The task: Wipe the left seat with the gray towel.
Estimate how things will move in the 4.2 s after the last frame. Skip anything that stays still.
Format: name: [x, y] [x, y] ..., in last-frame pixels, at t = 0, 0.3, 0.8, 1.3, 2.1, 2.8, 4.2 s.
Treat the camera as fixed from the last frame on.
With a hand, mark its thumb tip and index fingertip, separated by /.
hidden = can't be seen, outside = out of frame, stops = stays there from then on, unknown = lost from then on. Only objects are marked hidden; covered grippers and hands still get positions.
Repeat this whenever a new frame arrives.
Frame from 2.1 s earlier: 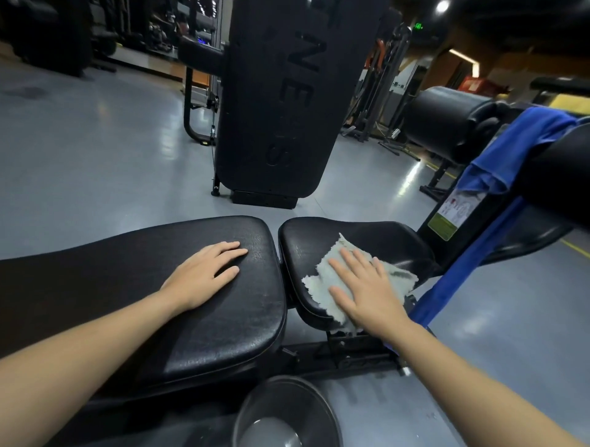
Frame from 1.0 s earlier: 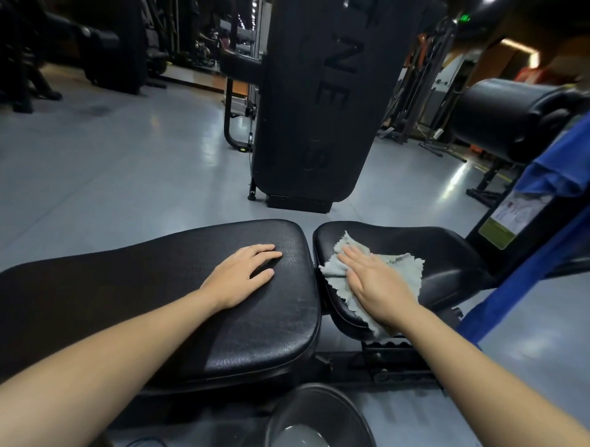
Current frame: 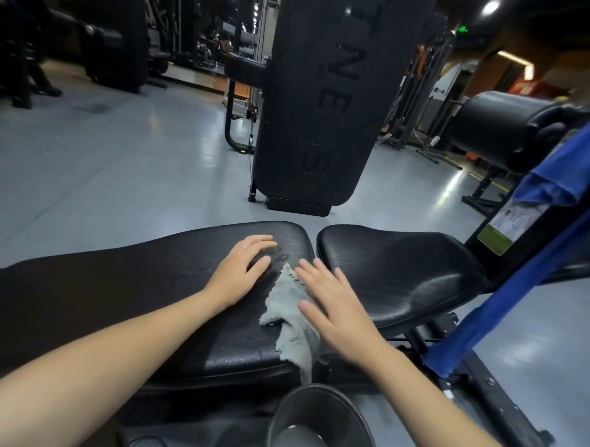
gray towel: [293, 321] [317, 315] [303, 338] [303, 322] [296, 258] [253, 237] [291, 284]
left hand: [267, 257]/[276, 247] [337, 312]/[333, 300] [321, 333]/[330, 336] [325, 331]/[332, 333] [312, 255]/[319, 260] [268, 234]/[269, 222] [334, 300]/[325, 251]
right hand: [300, 298]/[297, 265] [361, 274]/[362, 251] [346, 277]/[341, 256] [349, 278]/[340, 254] [350, 276]/[339, 252] [347, 277]/[340, 252] [345, 277]/[339, 252]

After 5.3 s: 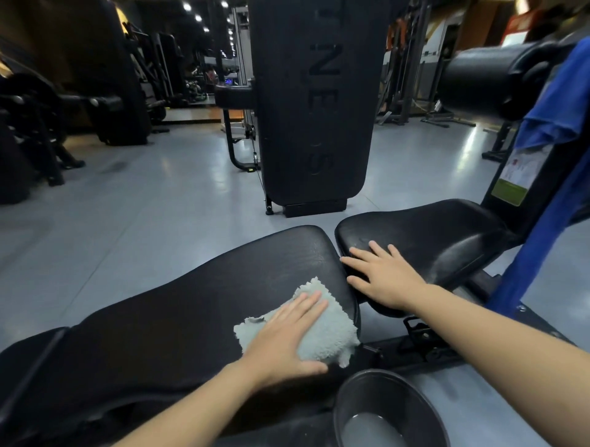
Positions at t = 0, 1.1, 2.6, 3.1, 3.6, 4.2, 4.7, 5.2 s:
gray towel: [304, 327] [224, 353] [205, 277] [179, 290] [233, 264] [177, 294] [163, 332] [218, 356]
left hand: [328, 366]/[329, 297] [253, 387]/[252, 317] [224, 253]/[218, 258] [199, 266]/[190, 266] [254, 244]/[246, 247] [193, 271]/[187, 273] [188, 314]/[179, 293] [248, 388]/[245, 329]
right hand: [348, 275]/[342, 253] [292, 301]/[286, 275] [268, 276]/[270, 252] [269, 278]/[272, 252] [268, 278]/[271, 252] [266, 277]/[270, 253] [269, 279]/[272, 254] [251, 317]/[260, 283]

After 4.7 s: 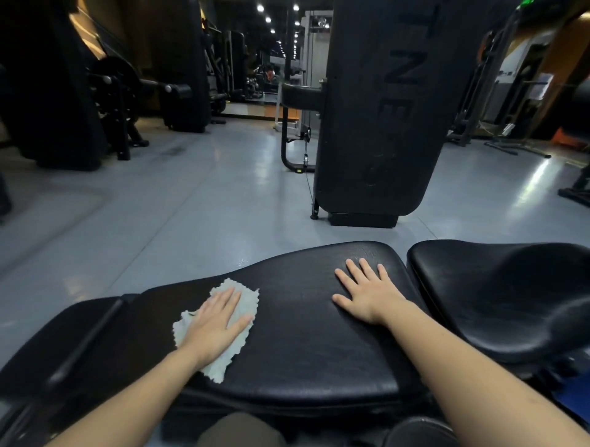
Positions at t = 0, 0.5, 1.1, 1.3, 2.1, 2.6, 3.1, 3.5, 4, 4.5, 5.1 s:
gray towel: [219, 327] [278, 370] [183, 360] [182, 356] [215, 311] [236, 280] [177, 297] [159, 300] [137, 323] [126, 368] [193, 356]
left hand: [249, 315]/[237, 289] [308, 415]/[309, 346] [196, 397]/[205, 327] [189, 381]/[199, 324] [241, 299]/[239, 276] [257, 264]/[254, 267] [198, 280]/[193, 277] [178, 276]/[168, 281] [153, 307]/[137, 294] [145, 363]/[138, 338] [218, 358]/[225, 329]
right hand: [334, 295]/[338, 267] [316, 334]/[324, 297] [261, 354]/[268, 310] [246, 353]/[257, 309] [239, 343]/[248, 301] [238, 341]/[244, 300] [237, 340]/[243, 300] [237, 339]/[243, 300] [236, 339]/[243, 300] [232, 341]/[241, 300] [231, 339]/[241, 300]

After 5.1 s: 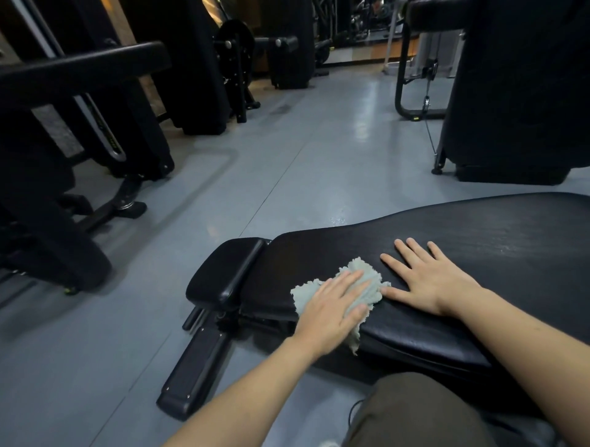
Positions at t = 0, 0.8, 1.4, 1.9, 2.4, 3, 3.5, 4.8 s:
gray towel: [339, 297] [273, 284] [197, 258] [230, 280] [248, 253] [229, 253] [216, 269] [244, 253]
left hand: [365, 302]/[368, 277] [279, 273]/[282, 263] [198, 245]/[204, 234] [241, 278]/[234, 260] [262, 249]/[253, 233] [232, 242]/[225, 241] [215, 264]/[205, 259] [261, 249]/[249, 235]
right hand: [385, 286]/[382, 250] [380, 285]/[372, 257] [270, 299]/[269, 270] [278, 295]/[276, 272] [267, 287]/[267, 261] stops

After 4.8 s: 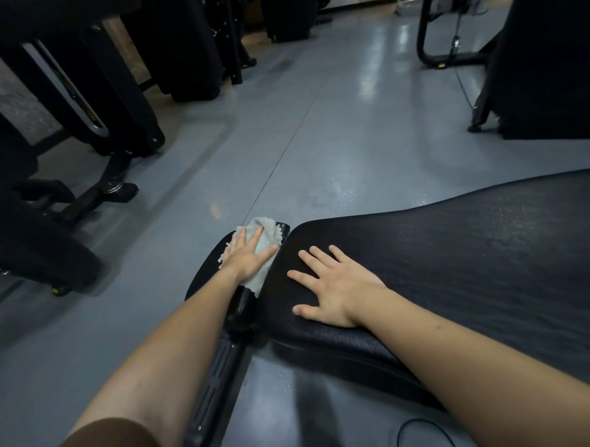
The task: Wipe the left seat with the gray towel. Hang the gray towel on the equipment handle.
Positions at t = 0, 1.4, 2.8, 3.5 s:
gray towel: [255, 251] [204, 312] hidden hidden
left hand: [277, 246]/[260, 227] [183, 307]/[193, 287] unknown
right hand: [293, 305]/[288, 267] [305, 307]/[296, 265] unknown

